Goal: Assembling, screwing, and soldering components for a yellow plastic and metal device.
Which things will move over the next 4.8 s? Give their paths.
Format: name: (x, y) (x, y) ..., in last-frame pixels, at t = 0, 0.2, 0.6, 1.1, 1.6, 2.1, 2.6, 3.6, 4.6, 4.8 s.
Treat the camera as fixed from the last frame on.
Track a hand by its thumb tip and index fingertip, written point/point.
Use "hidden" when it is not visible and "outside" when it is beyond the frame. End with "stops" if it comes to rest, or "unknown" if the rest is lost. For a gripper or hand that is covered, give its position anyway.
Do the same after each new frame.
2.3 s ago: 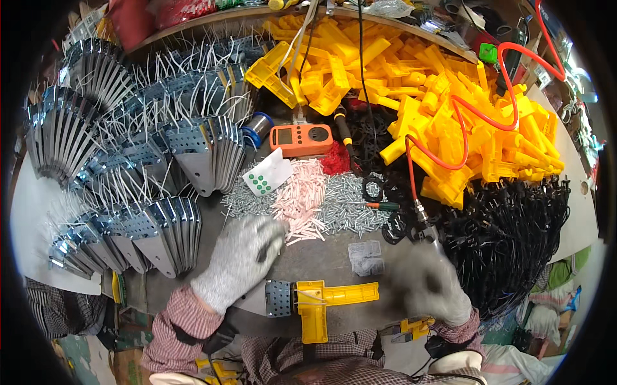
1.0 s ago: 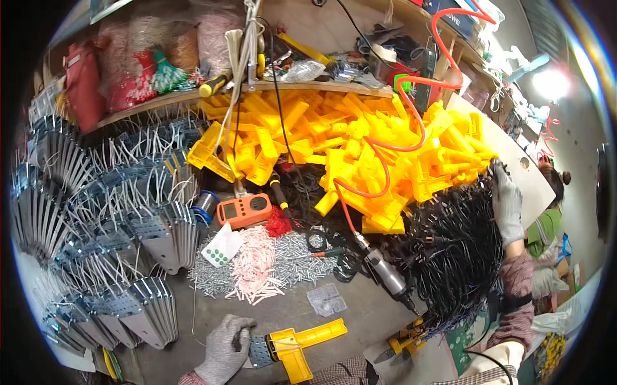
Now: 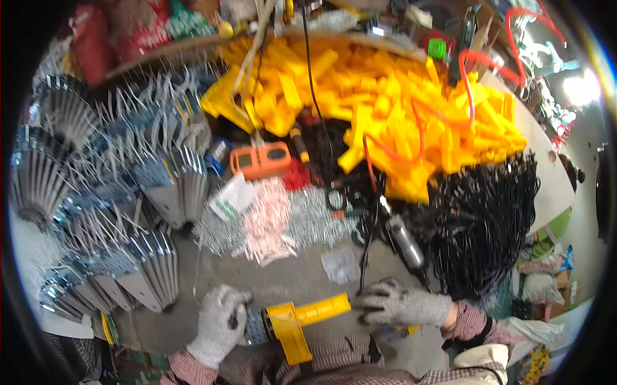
black power cord: (369, 241) (376, 220) (361, 233) (364, 229) (363, 231) (365, 237) (371, 235) (360, 241) (366, 237) (365, 238)
white insulating sleeve: hidden hidden hidden (266, 262) (277, 265) (288, 268) (299, 270) (305, 288) (297, 268) hidden
white insulating sleeve: hidden hidden hidden hidden hidden hidden hidden (275, 269) (299, 261) hidden
left hand: (241, 307)/(246, 300) (278, 290)/(275, 246) (270, 259)/(271, 245) (273, 267)/(274, 255) (279, 272)/(280, 261) (299, 278)/(301, 249) (290, 255)/(292, 237) (279, 270)/(275, 266) (290, 280)/(282, 271) (289, 262)/(289, 265)
right hand: (383, 321)/(364, 317) (327, 277)/(317, 265) (295, 266)/(293, 257) (304, 275)/(305, 261) (305, 278)/(301, 260) (314, 251)/(309, 240) (310, 258)/(305, 255) (307, 270)/(306, 281) (317, 258)/(300, 250) (296, 276)/(293, 261)

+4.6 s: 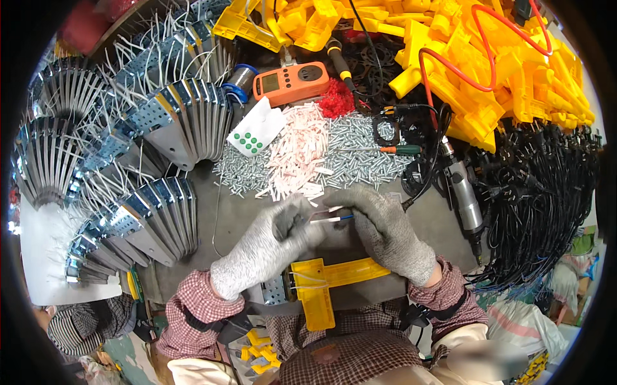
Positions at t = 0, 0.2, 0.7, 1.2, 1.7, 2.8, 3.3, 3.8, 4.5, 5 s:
black power cord: (422, 187) (422, 188) (432, 182) (423, 192) (442, 193) (430, 187) (406, 206) (407, 206) (398, 206) (392, 212)
small red indicator light: hidden hidden hidden hidden (344, 174) hidden hidden (331, 250) (323, 253) (321, 254)
left hand: (321, 233)/(312, 220) (321, 211)/(321, 213) (210, 257)/(202, 260) (344, 111)/(331, 103) (332, 174)/(329, 161) (343, 223)/(342, 211) (306, 298)/(304, 294) (313, 263)/(313, 255) stops
right hand: (357, 208)/(336, 196) (327, 230)/(326, 209) (352, 213)/(345, 197) (347, 193)/(337, 210) (359, 183)/(360, 160) (354, 213)/(356, 202) (334, 278)/(325, 268) (330, 238)/(328, 236) (329, 238)/(319, 237) (327, 257)/(326, 249)

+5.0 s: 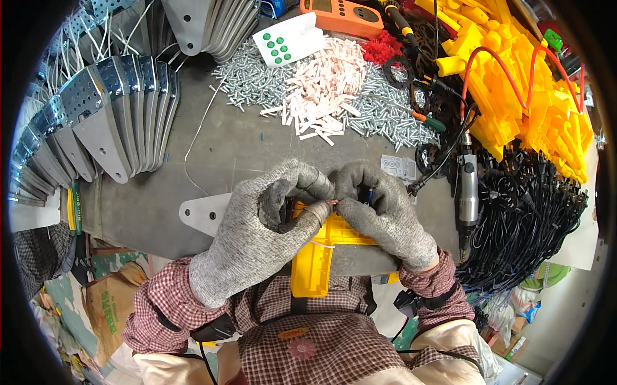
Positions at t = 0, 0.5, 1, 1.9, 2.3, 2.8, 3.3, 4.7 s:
left hand: (322, 210)/(324, 196) (310, 215)/(323, 211) (313, 215)/(314, 202) (307, 211)/(322, 192) (309, 215)/(319, 201) (303, 205)/(321, 168) (284, 265)/(305, 250) (301, 221)/(308, 199)
right hand: (337, 207)/(336, 197) (328, 213)/(328, 200) (330, 209)/(330, 204) (331, 220)/(326, 197) (334, 219)/(326, 191) (328, 204)/(331, 192) (326, 194)/(323, 187) (353, 196)/(343, 186)

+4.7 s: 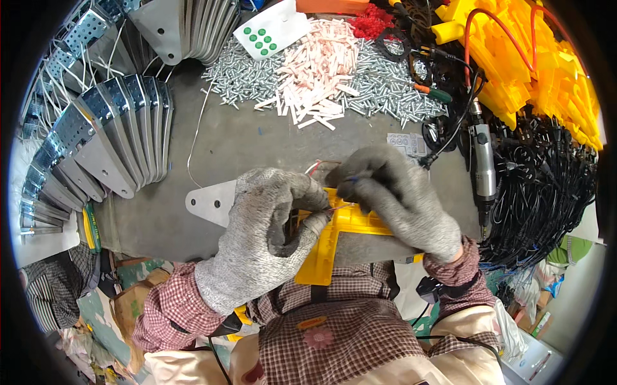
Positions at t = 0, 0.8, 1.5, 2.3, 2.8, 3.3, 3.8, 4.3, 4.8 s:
black power cord: (442, 147) (442, 143) (440, 147) (435, 150) (439, 148) (440, 149) (438, 149) (409, 174) (409, 174)
black and yellow soldering iron: (392, 0) (392, 0) (392, 0) (392, 0) (392, 0) outside outside outside (415, 65)
strand of solder wire: (196, 133) (196, 133) (196, 133) (196, 133) (196, 133) (196, 133) (196, 133) (227, 155) (274, 188)
left hand: (308, 213)/(310, 190) (315, 211)/(320, 191) (314, 227)/(315, 203) (329, 212)/(340, 184) (308, 200)/(317, 178) (308, 198)/(327, 180) (309, 215)/(316, 183) (217, 160)/(233, 134) (303, 178)/(304, 149)
right hand: (358, 182)/(346, 172) (342, 212)/(340, 184) (341, 210)/(320, 175) (334, 220)/(342, 189) (343, 213)/(328, 180) (335, 206)/(324, 179) (328, 209)/(332, 195) outside (432, 18)/(412, 31)

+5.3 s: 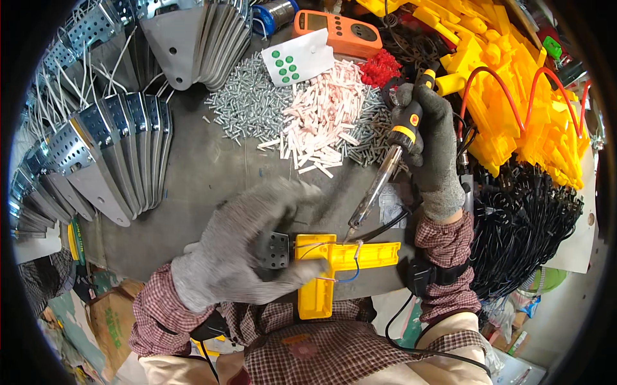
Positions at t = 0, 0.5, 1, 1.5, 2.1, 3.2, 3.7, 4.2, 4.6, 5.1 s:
yellow plastic housing with metal plate: (312, 254) (312, 254) (312, 254) (312, 254) (312, 254) (312, 254) (312, 254) (325, 255) (307, 255) (338, 273)
black power cord: (397, 219) (397, 219) (397, 219) (397, 219) (397, 219) (397, 219) (397, 219) (397, 219) (411, 213) (430, 204)
black and yellow soldering iron: (402, 136) (385, 143) (386, 143) (394, 141) (389, 141) (390, 170) (389, 171) (452, 65) (394, 47) (405, 53)
strand of solder wire: (300, 230) (321, 228) (326, 232) (326, 230) (331, 232) hidden hidden (186, 168) stops
left hand: (320, 254)/(319, 211) (293, 238)/(313, 213) (297, 239)/(317, 212) (296, 238)/(316, 207) (304, 236)/(329, 212) (310, 266)/(338, 243) (209, 258)/(227, 235) (311, 278)/(323, 269) (378, 270)/(385, 250) (348, 255)/(355, 245)
right hand: (422, 87)/(402, 97) (402, 90)/(386, 107) (402, 90)/(383, 105) (414, 90)/(393, 100) (409, 91)/(388, 103) (414, 108)/(391, 124) (412, 111)/(390, 126) (483, 89)/(479, 73) (396, 40)/(397, 20) (371, 257)/(363, 231)

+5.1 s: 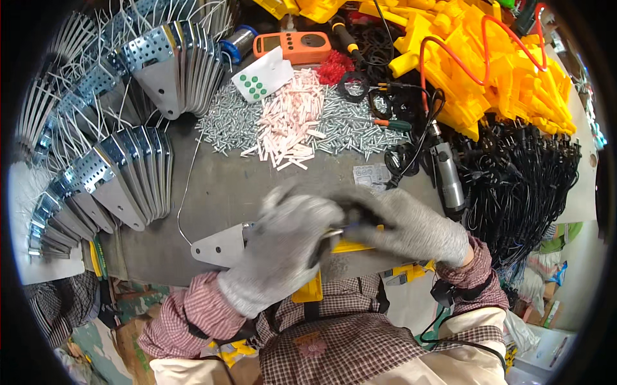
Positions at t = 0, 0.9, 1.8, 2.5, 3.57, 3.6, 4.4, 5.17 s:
yellow plastic housing with metal plate: (323, 252) (302, 233) (307, 244) (272, 208) (291, 218) (291, 217) (290, 224) (287, 223)
black power cord: (401, 175) (406, 174) (407, 174) (393, 171) (393, 171) (393, 171) (393, 171) (414, 168)
white insulating sleeve: hidden (307, 202) (304, 198) (280, 184) (280, 184) (280, 184) (280, 184) hidden
green and orange screwdriver: (384, 122) (384, 122) (384, 122) (383, 121) (331, 216) (328, 215) (330, 122) (330, 122)
left hand: (332, 235)/(332, 223) (293, 273)/(304, 249) (298, 241)/(312, 221) (281, 247)/(282, 222) (303, 250)/(294, 229) (298, 248)/(289, 227) (314, 257)/(319, 212) (290, 249)/(291, 229)
right hand: (349, 232)/(342, 211) (320, 202)/(322, 194) (313, 209)/(318, 193) (399, 131)/(400, 119) (309, 221)/(314, 211) (302, 223)/(309, 211) (365, 131)/(375, 106) (379, 214)/(362, 195)

